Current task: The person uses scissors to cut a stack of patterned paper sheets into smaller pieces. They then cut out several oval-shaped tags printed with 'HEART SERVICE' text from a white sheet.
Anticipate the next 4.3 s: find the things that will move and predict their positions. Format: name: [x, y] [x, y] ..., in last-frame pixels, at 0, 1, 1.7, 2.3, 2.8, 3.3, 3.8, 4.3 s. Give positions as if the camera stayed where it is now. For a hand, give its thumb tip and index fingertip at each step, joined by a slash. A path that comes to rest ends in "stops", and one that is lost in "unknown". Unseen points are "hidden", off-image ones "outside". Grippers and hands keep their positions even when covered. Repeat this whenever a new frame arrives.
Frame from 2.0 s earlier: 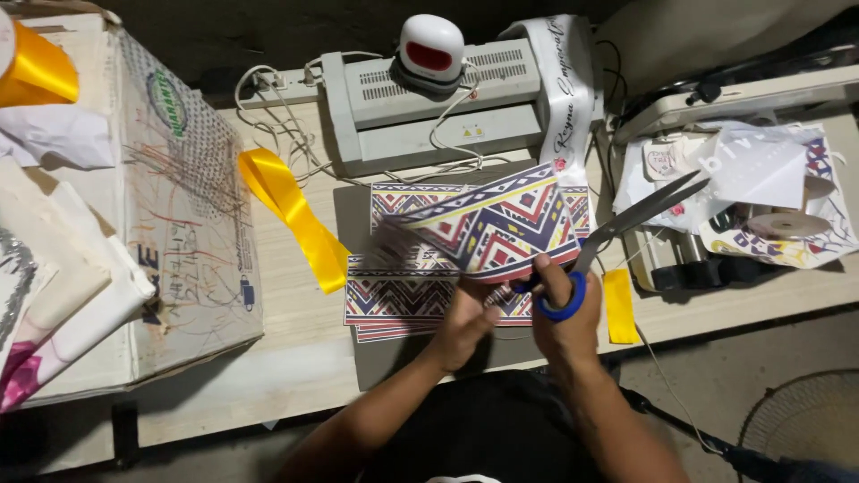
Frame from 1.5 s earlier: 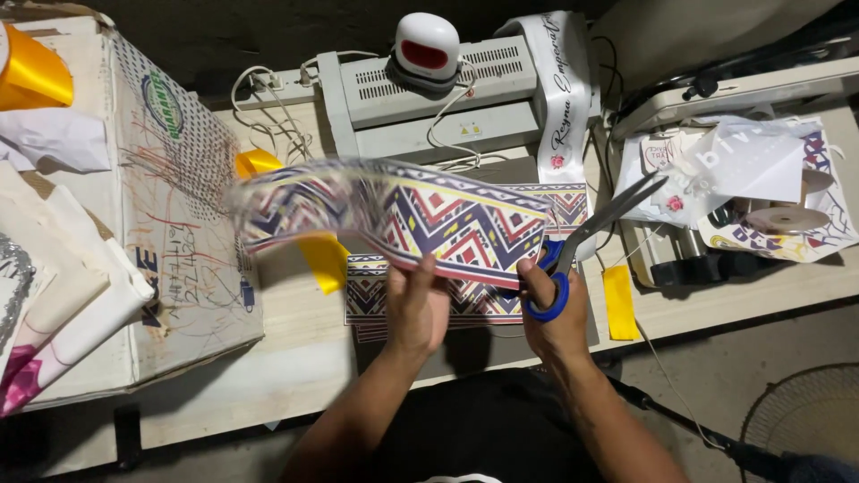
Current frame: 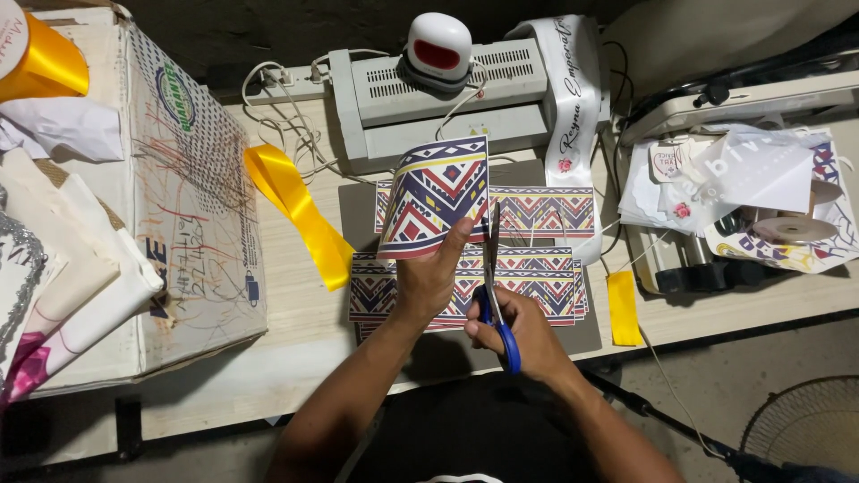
blue-handled scissors: [493, 293] [498, 280] [498, 279] [501, 274] [535, 253] [626, 248] [596, 270] [547, 266]
zigzag-patterned paper strip: [432, 199] [443, 213] [436, 218] [439, 224] [441, 256] [452, 247] [459, 281] [470, 282]
zigzag-patterned paper strip: [510, 212] [510, 212] [510, 212] [510, 212] [510, 212] [510, 212] [510, 212] [478, 198]
left hand: [466, 224]/[465, 213] [474, 241]/[473, 230] [477, 250]/[475, 239] [476, 254]/[472, 242] [452, 283]/[452, 266] [324, 255]/[313, 240] [362, 294]/[347, 280] [391, 205]/[372, 188]
right hand: [466, 327]/[472, 321] [471, 315]/[479, 318] [473, 309]/[482, 318] [476, 298]/[485, 309] [505, 272]/[510, 264] [593, 270]/[597, 267] [572, 287]/[587, 286] [534, 289]/[547, 275]

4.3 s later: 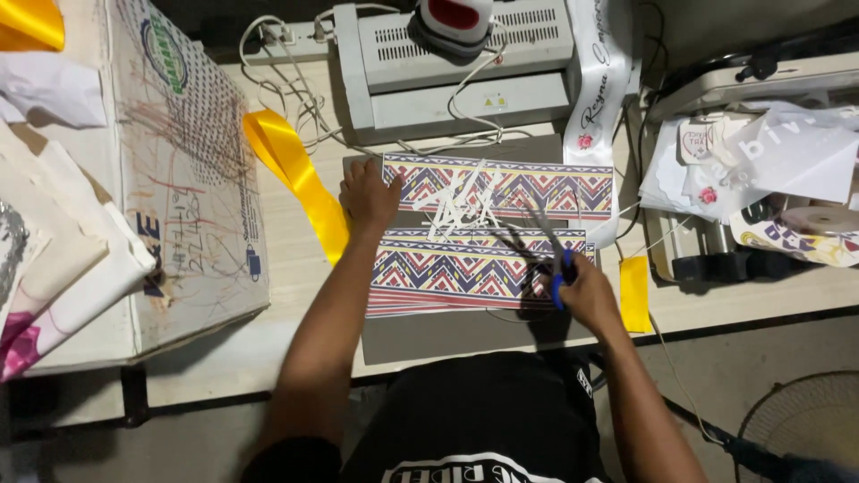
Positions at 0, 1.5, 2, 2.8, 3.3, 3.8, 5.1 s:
blue-handled scissors: [557, 252] [574, 179] [581, 180] stops
zigzag-patterned paper strip: [497, 188] [422, 224] [438, 272] [453, 269] hidden hidden hidden
stack of patterned paper strips: [470, 279] [470, 279] [470, 279] [470, 279] [432, 273] [435, 275] [434, 285]
left hand: [398, 182]/[379, 163] [185, 161]/[191, 149] [359, 196]/[352, 177] [366, 274]/[356, 266] [400, 325]/[392, 308] [401, 325]/[388, 306] [366, 313]/[338, 286]
right hand: [544, 279]/[558, 264] [581, 210]/[596, 187] [567, 213]/[528, 172] [463, 254]/[467, 235] [380, 285]/[373, 226] [379, 285]/[368, 235] [379, 277]/[366, 250]

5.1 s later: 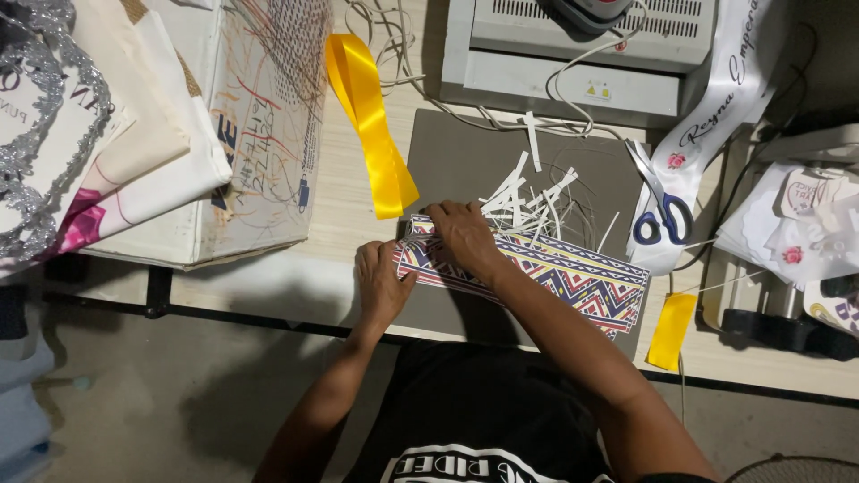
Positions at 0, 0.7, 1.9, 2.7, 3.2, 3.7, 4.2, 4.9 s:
stack of patterned paper strips: [521, 272] [522, 276] [525, 275] [630, 235] [778, 144] outside outside outside
left hand: [415, 276]/[397, 242] [415, 277]/[396, 241] [417, 276]/[396, 238] [560, 210]/[567, 184] [678, 119]/[663, 133] [727, 60]/[703, 78] outside outside
right hand: [439, 245]/[434, 213] [438, 250]/[433, 219] [435, 253]/[436, 227] [670, 258]/[696, 173] [592, 245]/[607, 238] [613, 260]/[636, 211] [595, 229]/[597, 209] [661, 214]/[668, 200]

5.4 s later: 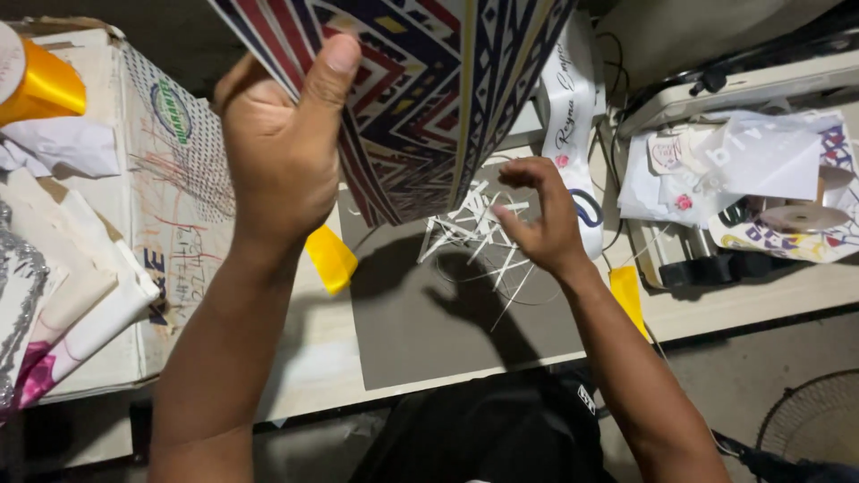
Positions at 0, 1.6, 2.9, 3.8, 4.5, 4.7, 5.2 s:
stack of patterned paper strips: [423, 94] [441, 122] [496, 163] [423, 144] [500, 141] [495, 153] [491, 148]
left hand: [337, 46]/[361, 75] outside [378, 45]/[413, 51] [269, 16]/[295, 42] [419, 138]/[445, 143] [400, 163]/[420, 150] [468, 243]/[480, 220]
right hand: [492, 202]/[500, 174] [555, 207]/[521, 186] [648, 208]/[579, 186] [492, 256]/[486, 243] [510, 235]/[532, 184] [527, 216]/[537, 180] [507, 228]/[521, 173]

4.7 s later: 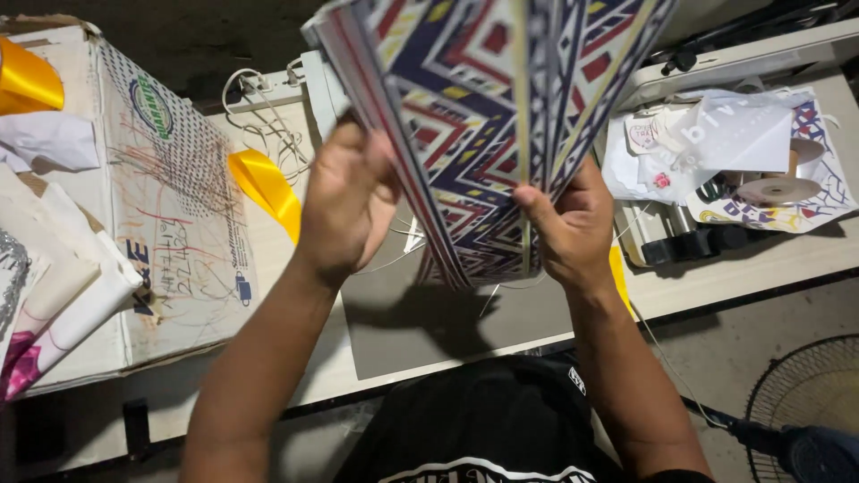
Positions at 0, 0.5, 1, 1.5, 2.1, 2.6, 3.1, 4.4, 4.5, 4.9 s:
stack of patterned paper strips: [483, 134] [479, 131] [302, 144] [360, 171] [463, 285] [450, 286] [452, 280] [452, 285] [452, 280] [454, 272]
left hand: [389, 146]/[408, 133] [461, 228]/[472, 204] [268, 144]/[258, 119] [286, 185]/[275, 157] [338, 291]/[341, 267] [362, 300]/[353, 279] [359, 308]/[351, 283] [346, 311]/[354, 288] [347, 308]/[355, 289] [347, 293]/[346, 285]
right hand: [518, 197]/[527, 161] [499, 210]/[510, 155] [521, 253]/[510, 235] [540, 233]/[542, 210] [568, 272]/[565, 267] [543, 257]/[543, 258] [554, 279]/[555, 259] [557, 272]/[552, 262] [559, 273]/[554, 261] [559, 263]/[557, 253]

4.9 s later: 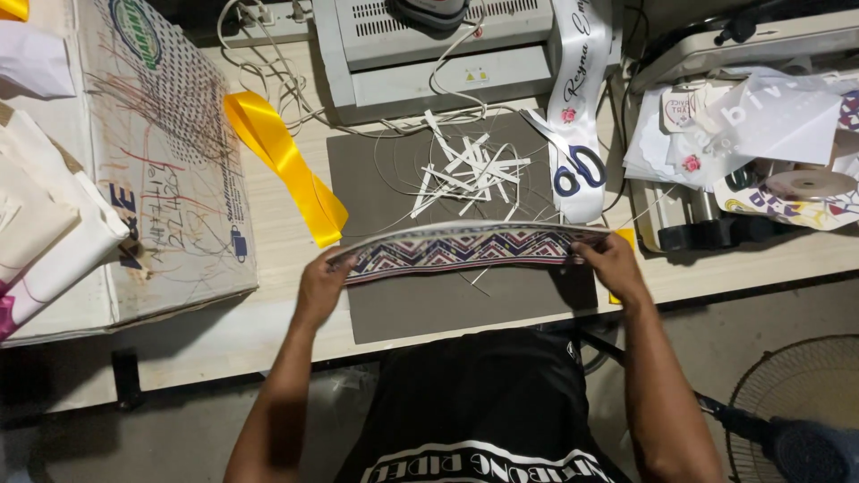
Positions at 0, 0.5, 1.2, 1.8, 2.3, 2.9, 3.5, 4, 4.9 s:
stack of patterned paper strips: [467, 250] [449, 238] [383, 219] [437, 145] [710, 174] [854, 152] [830, 139] outside [845, 212]
white ribbon spool: [809, 181] [809, 181] [809, 181] [809, 181] [809, 181] [809, 181] [830, 210] [851, 200] outside
left hand: [353, 263]/[353, 254] [318, 238]/[338, 219] [306, 207]/[340, 154] [441, 193]/[503, 183] [617, 281]/[621, 248] [697, 241]/[686, 242] [717, 194]/[698, 197] [745, 205]/[733, 207] [775, 219]/[762, 221]
right hand: [578, 248]/[577, 238] [582, 247]/[579, 242] [519, 279]/[506, 273] [514, 304]/[500, 281] [618, 291]/[598, 281] [820, 237]/[810, 218] outside unknown

